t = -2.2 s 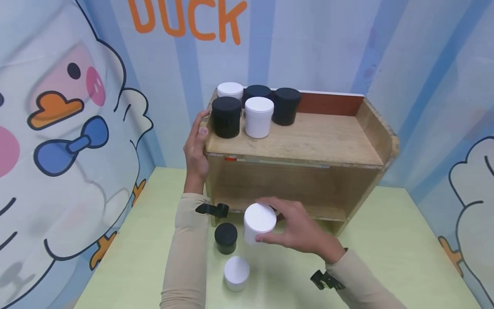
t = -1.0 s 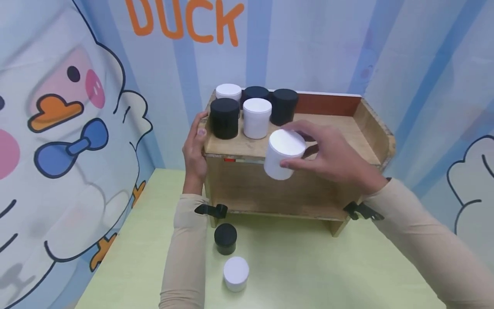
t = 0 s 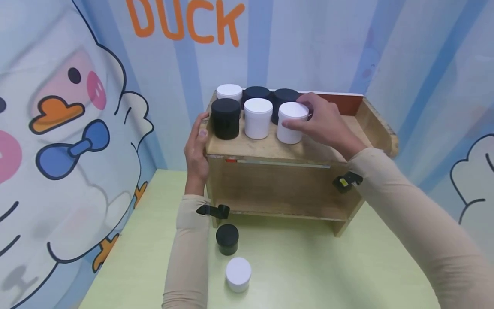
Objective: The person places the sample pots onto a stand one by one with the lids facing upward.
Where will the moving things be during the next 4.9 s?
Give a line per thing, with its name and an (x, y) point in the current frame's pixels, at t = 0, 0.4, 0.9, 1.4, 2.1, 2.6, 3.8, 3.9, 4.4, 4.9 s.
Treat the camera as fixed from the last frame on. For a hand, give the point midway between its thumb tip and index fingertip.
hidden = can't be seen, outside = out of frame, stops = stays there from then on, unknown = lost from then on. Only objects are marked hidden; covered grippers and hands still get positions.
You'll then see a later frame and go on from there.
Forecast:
black lidded sample pot: (227, 239) (227, 239) (227, 239) (227, 239) (227, 239) (227, 239) (231, 235) (232, 234) (241, 233) (246, 227)
right hand: (287, 117) (287, 117) (293, 112) (313, 116) (247, 214) (228, 228) (228, 228) (229, 227) (238, 225) (242, 219)

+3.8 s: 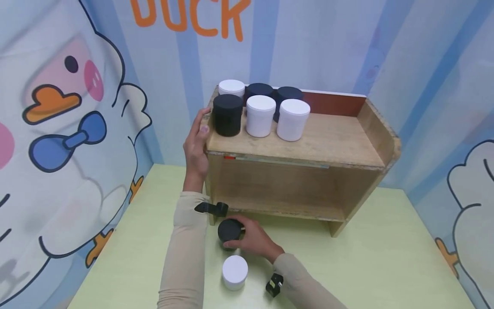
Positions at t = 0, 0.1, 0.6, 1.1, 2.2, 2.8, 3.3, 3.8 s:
black lidded sample pot: (229, 233) (231, 233) (241, 232) (246, 226) (294, 166) (331, 111) (327, 105) (327, 105)
right hand: (226, 226) (227, 225) (236, 223) (241, 217) (290, 156) (324, 104) (320, 97) (322, 97)

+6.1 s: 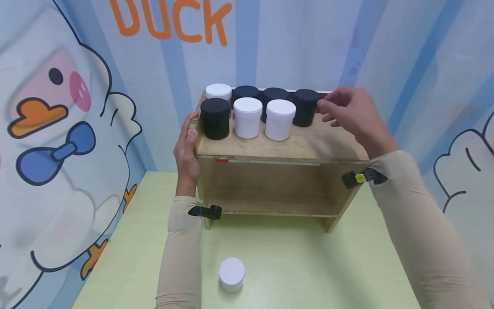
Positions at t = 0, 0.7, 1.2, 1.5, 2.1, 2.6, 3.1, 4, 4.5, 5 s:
white lidded sample pot: (232, 274) (232, 274) (232, 274) (232, 274) (231, 273) (231, 273) (234, 270) (247, 245) (255, 236) (266, 225)
right hand: (313, 108) (276, 186) (242, 232) (235, 246) (230, 263) (227, 264) (231, 259) (242, 238) (249, 229) (259, 218)

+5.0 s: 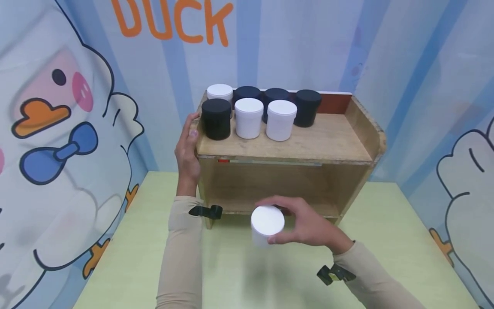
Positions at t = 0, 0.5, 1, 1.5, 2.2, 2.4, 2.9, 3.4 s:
white lidded sample pot: (267, 226) (276, 211) (285, 196) (296, 174) (311, 143) (313, 140) (318, 126) (316, 122)
right hand: (260, 219) (270, 201) (279, 186) (289, 165) (303, 134) (305, 131) (309, 117) (308, 113)

